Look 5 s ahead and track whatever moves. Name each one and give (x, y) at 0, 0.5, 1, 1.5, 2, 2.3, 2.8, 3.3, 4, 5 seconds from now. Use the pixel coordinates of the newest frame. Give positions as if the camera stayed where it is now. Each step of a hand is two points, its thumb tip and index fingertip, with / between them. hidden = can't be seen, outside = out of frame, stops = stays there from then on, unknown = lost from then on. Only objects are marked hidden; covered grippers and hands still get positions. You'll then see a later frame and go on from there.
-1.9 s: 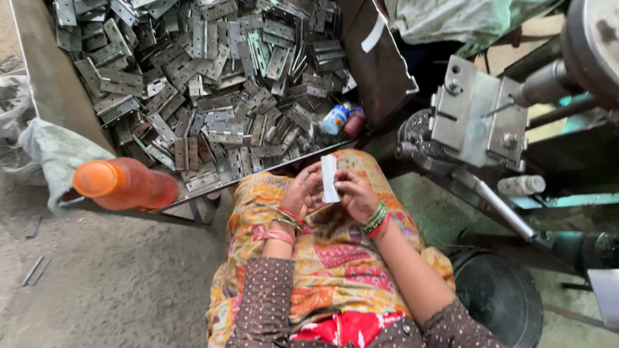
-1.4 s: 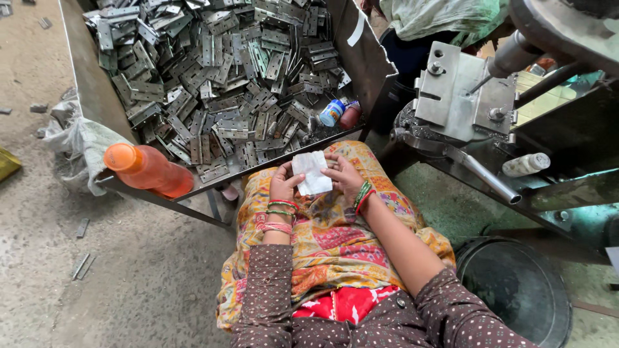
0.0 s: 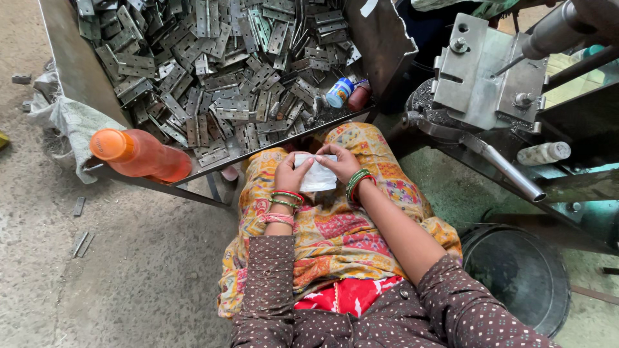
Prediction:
blue printed wrapper with white back: (316, 174) (316, 180) (317, 180) (314, 181) (322, 164) (310, 156) (316, 174) (316, 181) (316, 182) (315, 177)
right hand: (318, 158)/(319, 157) (315, 163)/(318, 160) (314, 162)/(317, 159) (314, 161)/(317, 156) (324, 148)/(328, 147) (318, 170)/(320, 153) (319, 162)/(320, 158) (319, 166)/(320, 164) (316, 164)/(320, 162) (317, 161)/(321, 156)

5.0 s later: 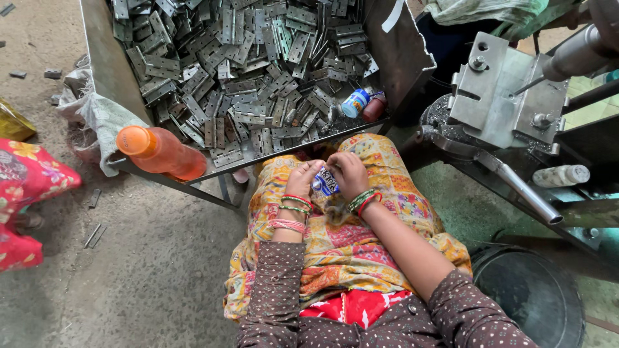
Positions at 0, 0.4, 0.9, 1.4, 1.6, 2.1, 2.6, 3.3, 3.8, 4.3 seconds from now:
blue printed wrapper with white back: (325, 182) (321, 177) (319, 181) (313, 177) (311, 173) (307, 163) (308, 153) (304, 157) (307, 139) (325, 107)
small white and blue wrapper piece: hidden hidden hidden (327, 175) (329, 173) (327, 176) (329, 168) (327, 178) (336, 167) (332, 157)
left hand: (318, 163)/(322, 164) (314, 164)/(314, 160) (313, 162)/(313, 162) (311, 159)/(312, 159) (310, 159)/(310, 157) (310, 159)/(310, 156) (307, 158)/(308, 156) (308, 159)/(309, 152) (308, 135)/(305, 137) (325, 155)/(319, 145)
right hand: (328, 166)/(332, 161) (326, 170)/(329, 160) (324, 173)/(325, 166) (329, 174)/(326, 170) (328, 174)/(325, 168) (330, 174)/(326, 168) (333, 165)/(333, 158) (324, 175)/(324, 169) (334, 165)/(333, 159) (342, 159)/(340, 143)

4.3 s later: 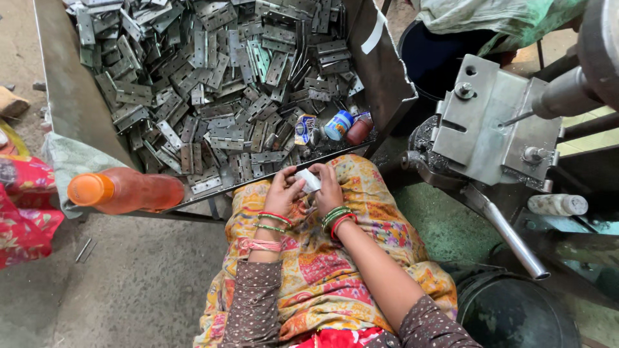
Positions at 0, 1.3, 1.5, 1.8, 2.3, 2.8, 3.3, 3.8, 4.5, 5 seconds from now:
small white and blue wrapper piece: (308, 181) (298, 180) (296, 181) (294, 182) (305, 187) (303, 187) (306, 196) (306, 201) (306, 200) (317, 215)
left hand: (301, 178)/(296, 167) (290, 191)/(272, 163) (302, 210)/(296, 178) (297, 203)/(304, 192) (302, 206)/(307, 199) (299, 194)/(298, 182) (298, 196)/(301, 191) (293, 195)/(300, 195) (302, 211)/(301, 205) (307, 223)/(306, 221)
right hand: (318, 183)/(314, 168) (312, 177)/(313, 176) (312, 177)/(313, 176) (314, 182)/(309, 179) (311, 192)/(303, 183) (302, 197)/(296, 185) (303, 197)/(300, 193) (308, 198)/(302, 193) (306, 205)/(302, 198) (314, 193)/(305, 211)

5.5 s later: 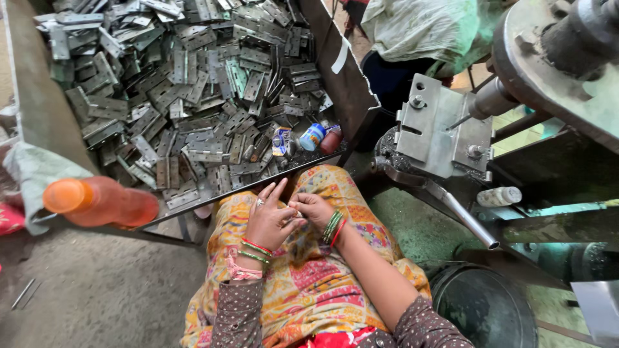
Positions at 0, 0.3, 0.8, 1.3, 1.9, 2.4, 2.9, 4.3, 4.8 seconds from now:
small white and blue wrapper piece: (298, 214) (295, 214) (290, 215) (290, 208) (284, 208) (301, 202) (304, 207) (302, 205) (301, 203)
left hand: (300, 221)/(295, 214) (293, 208)/(293, 205) (285, 207)/(283, 216) (280, 202)/(283, 204) (280, 205)/(284, 206) (300, 208)/(297, 204) (310, 213)/(305, 208) (308, 212)/(301, 208) (304, 212)/(301, 207)
right hand: (292, 202)/(292, 207) (291, 200)/(289, 206) (295, 212)/(290, 209) (295, 211)/(293, 206) (295, 207)/(295, 204) (309, 195)/(302, 195) stops

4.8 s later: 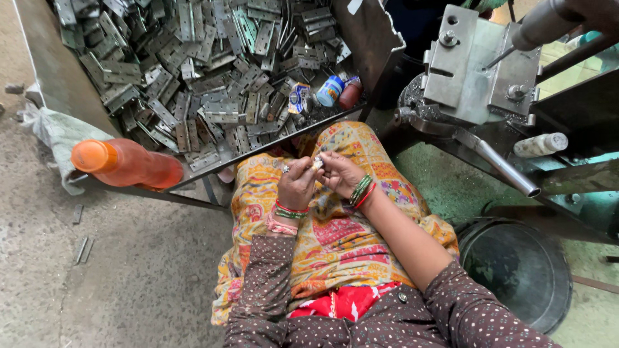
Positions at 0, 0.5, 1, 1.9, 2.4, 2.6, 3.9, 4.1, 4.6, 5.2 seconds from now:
small white and blue wrapper piece: (317, 163) (316, 165) (316, 164) (303, 162) (302, 160) (297, 158) (334, 255) (340, 275) hidden hidden
white tape strip: (355, 5) (355, 5) (355, 5) outside outside (379, 29) (388, 283) (383, 287) (370, 297) (355, 309)
left hand: (320, 172)/(317, 167) (313, 174)/(317, 165) (314, 173)/(315, 167) (307, 168)/(302, 166) (305, 164)/(302, 163) (301, 163)/(296, 163) (318, 237)/(346, 275) (334, 271)/(361, 305) (353, 292)/(372, 318) (345, 293)/(367, 316)
right hand: (325, 156)/(322, 157) (324, 160)/(323, 157) (318, 148)/(320, 142) (375, 3)/outside outside (411, 24)/(420, 10) (399, 252)/(378, 248) (377, 299)/(367, 288) (363, 298)/(335, 281) (334, 280)/(323, 271)

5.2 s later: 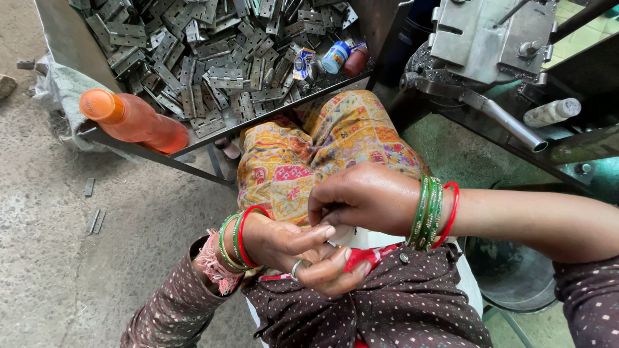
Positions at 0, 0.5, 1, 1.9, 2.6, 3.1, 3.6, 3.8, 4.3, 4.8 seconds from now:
white tape strip: (346, 237) (344, 241) (352, 244) (348, 250) (360, 259) (352, 259) (350, 255) (350, 254) (333, 243) (334, 243)
left hand: (340, 239)/(360, 257) (338, 237)/(354, 254) (333, 232)/(349, 250) (331, 227)/(348, 252) (337, 226)/(351, 245) (332, 228)/(346, 246) (316, 235)/(342, 255) (316, 222)/(346, 250) (319, 239)/(335, 236) (314, 230)/(330, 229)
right hand: (329, 224)/(318, 216) (327, 229)/(325, 216) (338, 238)/(327, 221) (325, 230)/(325, 221) (327, 232)/(320, 223) (325, 236)/(317, 222) (334, 242)/(320, 232) (333, 242)/(315, 232) (342, 238)/(314, 219) (340, 244)/(309, 227)

